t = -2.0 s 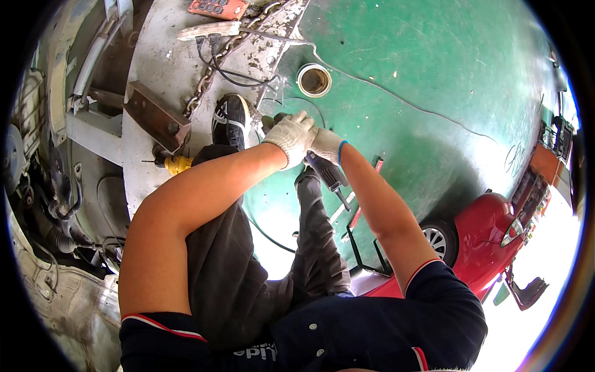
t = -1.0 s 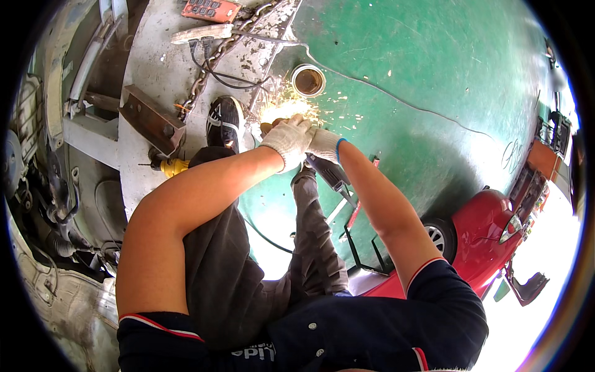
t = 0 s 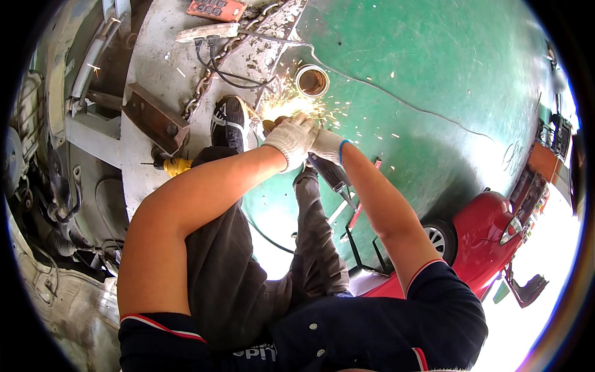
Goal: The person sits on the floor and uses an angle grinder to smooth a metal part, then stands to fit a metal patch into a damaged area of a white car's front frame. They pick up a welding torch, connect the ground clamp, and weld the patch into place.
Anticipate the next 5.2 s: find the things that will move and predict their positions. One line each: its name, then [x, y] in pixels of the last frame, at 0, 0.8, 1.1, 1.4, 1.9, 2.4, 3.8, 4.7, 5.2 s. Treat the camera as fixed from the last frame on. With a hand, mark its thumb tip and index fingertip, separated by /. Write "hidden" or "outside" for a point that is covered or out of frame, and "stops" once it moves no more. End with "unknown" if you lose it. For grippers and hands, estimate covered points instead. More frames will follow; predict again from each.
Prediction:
blue and black angle grinder: [315, 161] [319, 162] [317, 161] [316, 161] [315, 161] [323, 170] [316, 163] stops
left hand: [303, 152]/[313, 128] [307, 154]/[315, 130] [305, 154]/[314, 131] [304, 152]/[313, 129] [303, 154]/[312, 130] [309, 162]/[319, 140] [304, 153]/[313, 131] stops
right hand: [304, 159]/[299, 149] [309, 159]/[301, 151] [308, 157]/[299, 151] [306, 159]/[298, 152] [306, 160]/[299, 152] [315, 168]/[307, 160] [308, 161]/[300, 153] stops

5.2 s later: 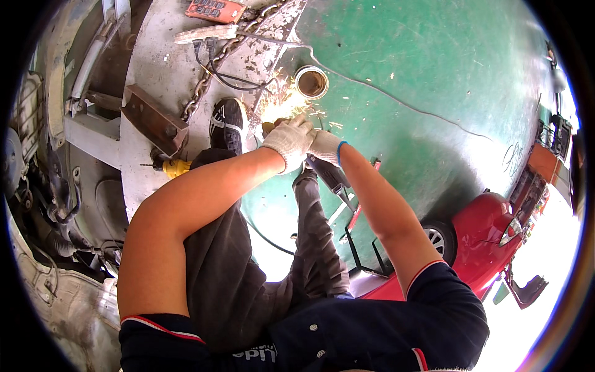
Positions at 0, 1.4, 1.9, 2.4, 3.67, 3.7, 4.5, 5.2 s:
blue and black angle grinder: [314, 163] [315, 163] [315, 162] [313, 162] [315, 164] [315, 163] [336, 157] [333, 109]
left hand: [301, 154]/[310, 132] [301, 153]/[311, 131] [302, 153]/[312, 131] [300, 150]/[310, 129] [302, 153]/[311, 131] [302, 154]/[311, 131] [328, 180]/[331, 145] [322, 163]/[322, 117]
right hand: [309, 162]/[299, 154] [305, 163]/[296, 154] [306, 160]/[298, 154] [305, 158]/[299, 153] [299, 156]/[300, 155] [299, 156]/[301, 155] [327, 143]/[327, 148] [330, 88]/[330, 96]

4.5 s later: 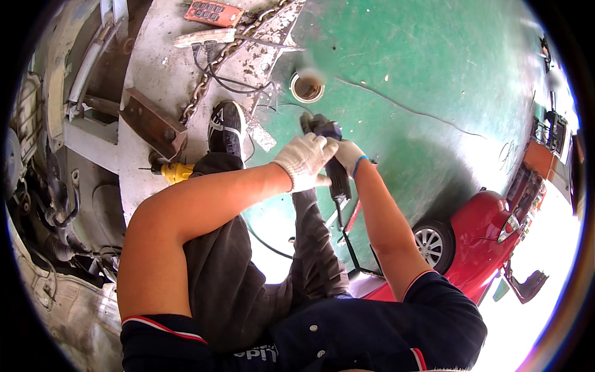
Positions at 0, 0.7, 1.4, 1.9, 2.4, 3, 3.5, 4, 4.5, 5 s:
blue and black angle grinder: [333, 158] [329, 111] outside outside [257, 0] stops
speckled sheet metal patch: [261, 136] [261, 136] [261, 136] [261, 136] [261, 135] [292, 135] [280, 278] outside outside outside
left hand: [325, 181]/[327, 147] [319, 164]/[318, 119] [259, 139]/[254, 125] [259, 138]/[253, 125] [256, 118]/[251, 113] [176, 198]/[177, 195] [260, 292]/[267, 292] [196, 360]/[193, 355] [147, 365]/[143, 364] outside
right hand: [323, 145]/[323, 150] [325, 91]/[325, 99] outside [255, 12]/outside [261, 150]/[262, 150] [317, 142]/[312, 143] [299, 220]/[299, 216] outside/[195, 370] unknown

